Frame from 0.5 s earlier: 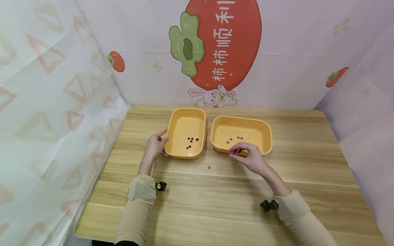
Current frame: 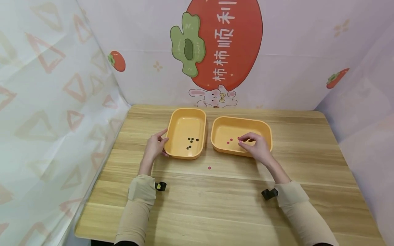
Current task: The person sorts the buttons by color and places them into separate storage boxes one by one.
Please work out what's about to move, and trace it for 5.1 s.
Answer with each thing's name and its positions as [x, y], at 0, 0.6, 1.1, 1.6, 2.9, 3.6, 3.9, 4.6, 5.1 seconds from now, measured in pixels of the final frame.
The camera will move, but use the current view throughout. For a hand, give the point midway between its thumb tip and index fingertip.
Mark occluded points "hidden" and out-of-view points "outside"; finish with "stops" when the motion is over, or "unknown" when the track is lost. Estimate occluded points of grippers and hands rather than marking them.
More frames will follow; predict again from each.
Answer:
pink button: [209, 168] [209, 168] [209, 168] [209, 168] hidden hidden hidden [212, 166] [217, 161]
right hand: [240, 142] [242, 134] [236, 138] [220, 157] [206, 170] [207, 168] [208, 168] [210, 168] [217, 162]

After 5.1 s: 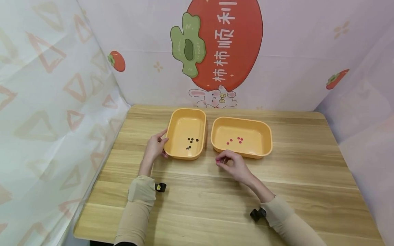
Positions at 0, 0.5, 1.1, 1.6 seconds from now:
pink button: [217, 161] [232, 148] [242, 139] [241, 135]
right hand: [217, 163] [231, 148] [242, 138] [241, 135]

